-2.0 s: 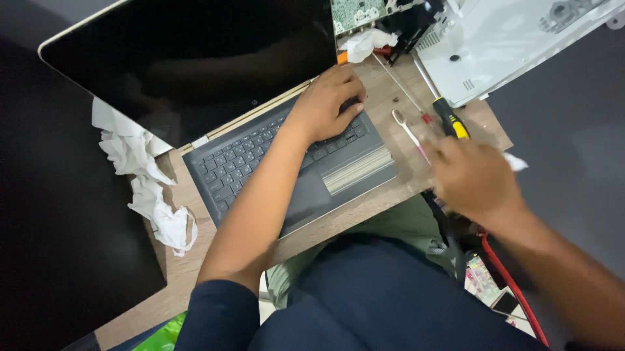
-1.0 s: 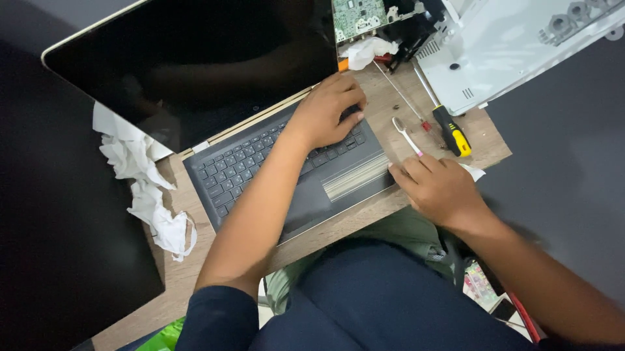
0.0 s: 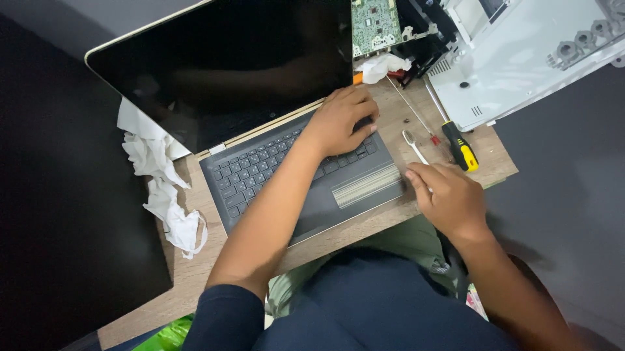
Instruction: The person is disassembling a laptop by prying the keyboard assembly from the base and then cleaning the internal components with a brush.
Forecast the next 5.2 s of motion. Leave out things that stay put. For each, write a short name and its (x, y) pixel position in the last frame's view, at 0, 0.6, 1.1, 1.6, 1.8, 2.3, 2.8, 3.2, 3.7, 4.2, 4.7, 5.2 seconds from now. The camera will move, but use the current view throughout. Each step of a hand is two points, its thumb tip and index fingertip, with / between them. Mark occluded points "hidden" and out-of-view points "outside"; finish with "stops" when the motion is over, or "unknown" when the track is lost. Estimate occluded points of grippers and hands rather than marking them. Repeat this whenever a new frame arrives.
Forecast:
laptop keyboard assembly: (305, 182) (305, 182) (300, 174) (305, 173) (301, 174) (301, 172) (300, 171) (302, 173) (300, 173) (296, 167) (300, 165) (302, 162)
white tissue: (434, 190) (422, 198) (421, 218) (418, 221) (419, 219) (410, 216) (419, 218) (424, 218) (426, 214) (427, 200) (413, 195) (419, 191)
left hand: (376, 127)/(373, 119) (375, 126)/(372, 120) (381, 210)/(376, 169) (381, 204)/(402, 166) (379, 205)/(402, 166) (382, 207)/(411, 171) (377, 212)/(394, 165) (283, 261)/(218, 227) (263, 257)/(213, 234) (256, 242)/(210, 230) (253, 255)/(194, 224) (220, 243)/(200, 223)
right hand: (408, 174)/(410, 170) (395, 209)/(403, 177) (389, 201)/(402, 181) (400, 196)/(401, 175) (403, 196)/(403, 179) (397, 197)/(408, 183) (394, 200)/(403, 182) (407, 191)/(409, 181) (404, 191)/(410, 174) (416, 147)/(412, 139) (394, 150)/(395, 151) (410, 134)/(404, 127)

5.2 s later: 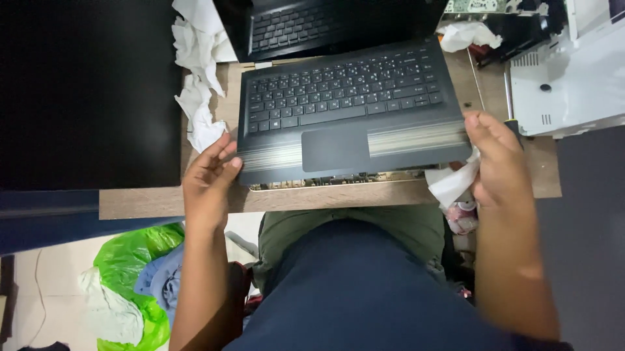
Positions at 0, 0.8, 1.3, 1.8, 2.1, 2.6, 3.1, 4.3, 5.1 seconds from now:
laptop keyboard assembly: (347, 111) (352, 105) (353, 104) (354, 107) (352, 107) (352, 106) (352, 105) (352, 119) (353, 90)
white tissue: (453, 182) (456, 176) (460, 172) (457, 174) (457, 175) (456, 175) (458, 173) (459, 196) (470, 150)
left hand: (239, 162)/(226, 136) (358, 174)/(370, 170) (361, 170)/(367, 158) (342, 194)/(338, 193) (360, 175)/(354, 169) (372, 160)/(365, 160) (298, 243)/(300, 222) (282, 204)/(238, 150) (238, 123)/(222, 105)
right hand: (472, 118)/(465, 113) (461, 115)/(463, 95) (464, 108)/(463, 91) (461, 109)/(462, 91) (462, 112)/(463, 93) (462, 112)/(462, 94) (462, 111)/(463, 92) (467, 146)/(468, 120) (495, 64)/(469, 76)

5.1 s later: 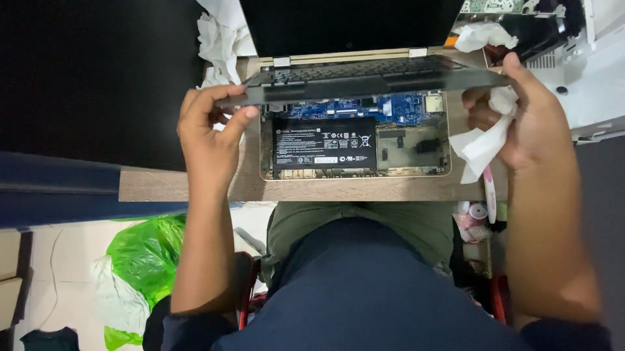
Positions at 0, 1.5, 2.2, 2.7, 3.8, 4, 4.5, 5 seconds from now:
laptop keyboard assembly: (366, 80) (351, 20) (356, 129) (353, 135) (355, 128) (352, 130) (354, 131) (356, 133)
white tissue: (480, 142) (477, 127) (450, 168) (525, 100) (507, 99) stops
orange-handled brush: (450, 41) (450, 41) (450, 41) (450, 41) (450, 41) (481, 32) (486, 31) (498, 18)
left hand: (255, 108)/(241, 90) outside (262, 98)/(264, 99) (264, 97)/(266, 97) (263, 87)/(274, 85) (261, 97)/(269, 89) (264, 90)/(267, 92) (267, 93)/(269, 91)
right hand: (507, 57)/(481, 70) (499, 121)/(506, 101) (440, 158)/(440, 160) (552, 135)/(562, 116) (502, 96)/(494, 100) (494, 100)/(490, 104) (508, 95)/(495, 80) (527, 84)/(514, 56)

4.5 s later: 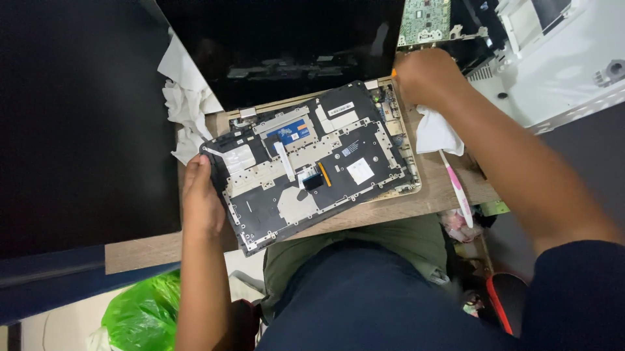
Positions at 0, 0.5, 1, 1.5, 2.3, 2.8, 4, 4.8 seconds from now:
laptop keyboard assembly: (305, 164) (307, 165) (305, 168) (303, 168) (305, 162) (288, 157) (289, 171) (289, 171)
orange-handled brush: (394, 72) (401, 62) (421, 37) (435, 53) (390, 127) (453, 158) (348, 124) (222, 144)
left hand: (202, 160)/(205, 159) (206, 161)/(206, 156) (205, 165)/(203, 162) (214, 163)/(203, 151) (204, 164)/(201, 150) (181, 158)/(174, 142) (242, 218)/(247, 199) (395, 267)/(447, 235)
right hand: (419, 88)/(404, 78) (431, 76)/(411, 55) (469, 35)/(459, 31) (449, 26)/(459, 18) (434, 115)/(460, 107) (435, 126)/(443, 125) (352, 114)/(356, 111) (248, 118)/(246, 112)

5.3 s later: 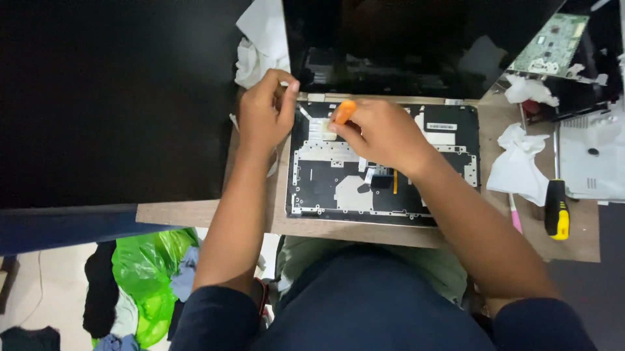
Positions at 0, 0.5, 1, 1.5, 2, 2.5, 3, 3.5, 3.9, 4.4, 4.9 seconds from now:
orange-handled brush: (340, 117) (333, 111) (330, 136) (354, 137) (384, 110) (329, 99) (322, 107) (437, 96) (439, 98) (452, 104) (471, 115)
left hand: (295, 84)/(292, 86) (284, 79)/(287, 82) (288, 78)/(288, 80) (289, 77)/(288, 82) (292, 102)/(297, 103) (272, 90)/(282, 87) (265, 78)/(275, 68) (284, 80)/(283, 74) (291, 82)/(289, 82) stops
right hand: (337, 123)/(338, 122) (324, 125)/(325, 124) (322, 144)/(320, 143) (346, 138)/(341, 136) (371, 113)/(369, 104) (323, 103)/(319, 95) (318, 113)/(314, 106) (420, 101)/(423, 90) (436, 97)/(440, 97) (445, 109)/(451, 105) (462, 114)/(469, 114)

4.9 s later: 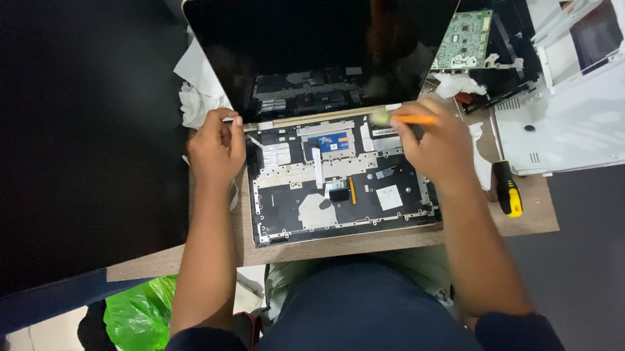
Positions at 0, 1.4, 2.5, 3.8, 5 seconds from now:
orange-handled brush: (404, 119) (437, 140) (405, 149) (413, 153) (388, 106)
left hand: (236, 120)/(236, 120) (242, 119)/(242, 121) (242, 124)/(240, 124) (246, 122)/(245, 124) (246, 116)/(227, 91)
right hand: (396, 120)/(403, 118) (425, 139)/(423, 132) (407, 168)/(402, 137) (402, 159)/(395, 149) (377, 118)/(378, 118)

